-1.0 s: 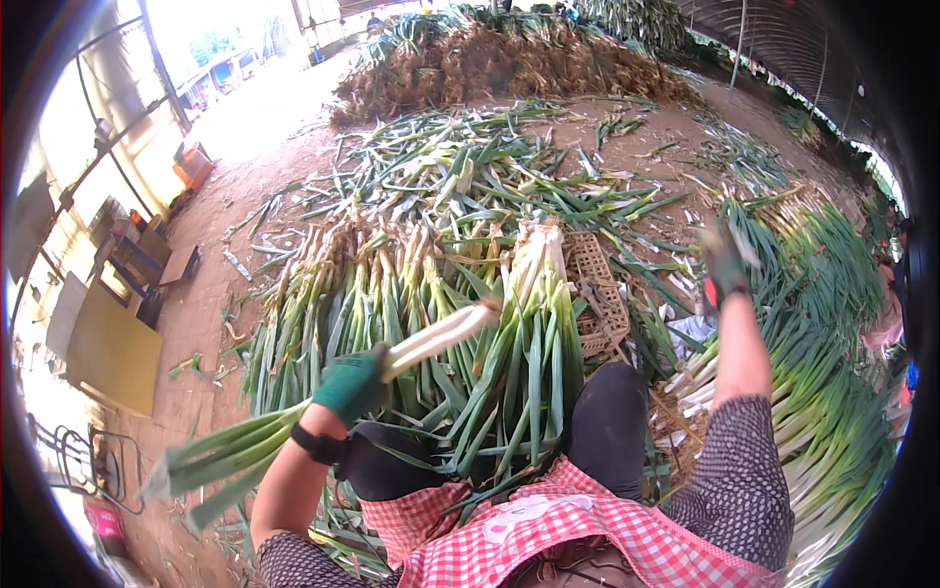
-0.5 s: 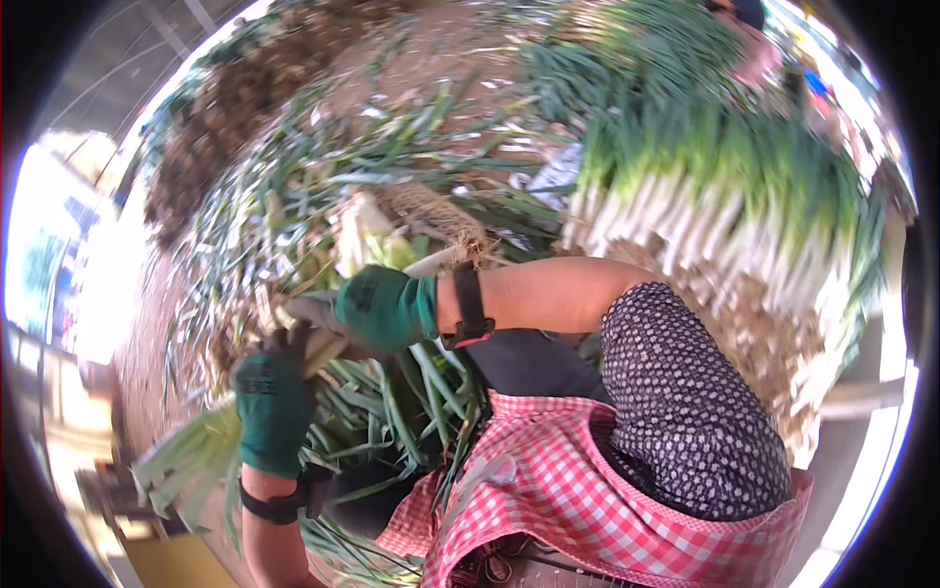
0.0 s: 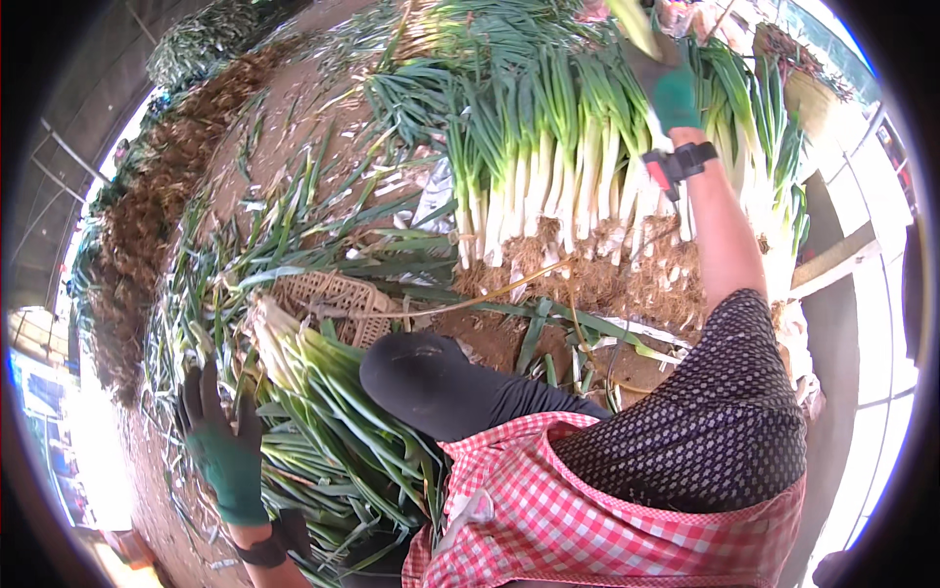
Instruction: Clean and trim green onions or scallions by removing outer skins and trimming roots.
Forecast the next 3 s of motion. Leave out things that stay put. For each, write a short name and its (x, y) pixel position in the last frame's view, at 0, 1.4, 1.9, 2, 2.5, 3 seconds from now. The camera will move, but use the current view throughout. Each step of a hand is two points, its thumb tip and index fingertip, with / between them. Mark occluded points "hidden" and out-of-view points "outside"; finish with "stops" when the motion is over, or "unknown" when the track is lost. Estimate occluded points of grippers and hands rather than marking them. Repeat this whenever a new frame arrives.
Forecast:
bunch of green onions: hidden (313, 453) (318, 441) (318, 430) (268, 457) (229, 478)
left hand: (239, 398)/(206, 361) (328, 491)/(329, 488) (322, 435)/(309, 438) (319, 423)/(312, 429) (243, 444)/(249, 434) (205, 427)/(211, 433)
right hand: (638, 53)/(650, 40) (329, 367)/(335, 353) (332, 373)/(335, 362) (332, 347)/(342, 341) (314, 358)/(313, 355) (258, 506)/(247, 487)

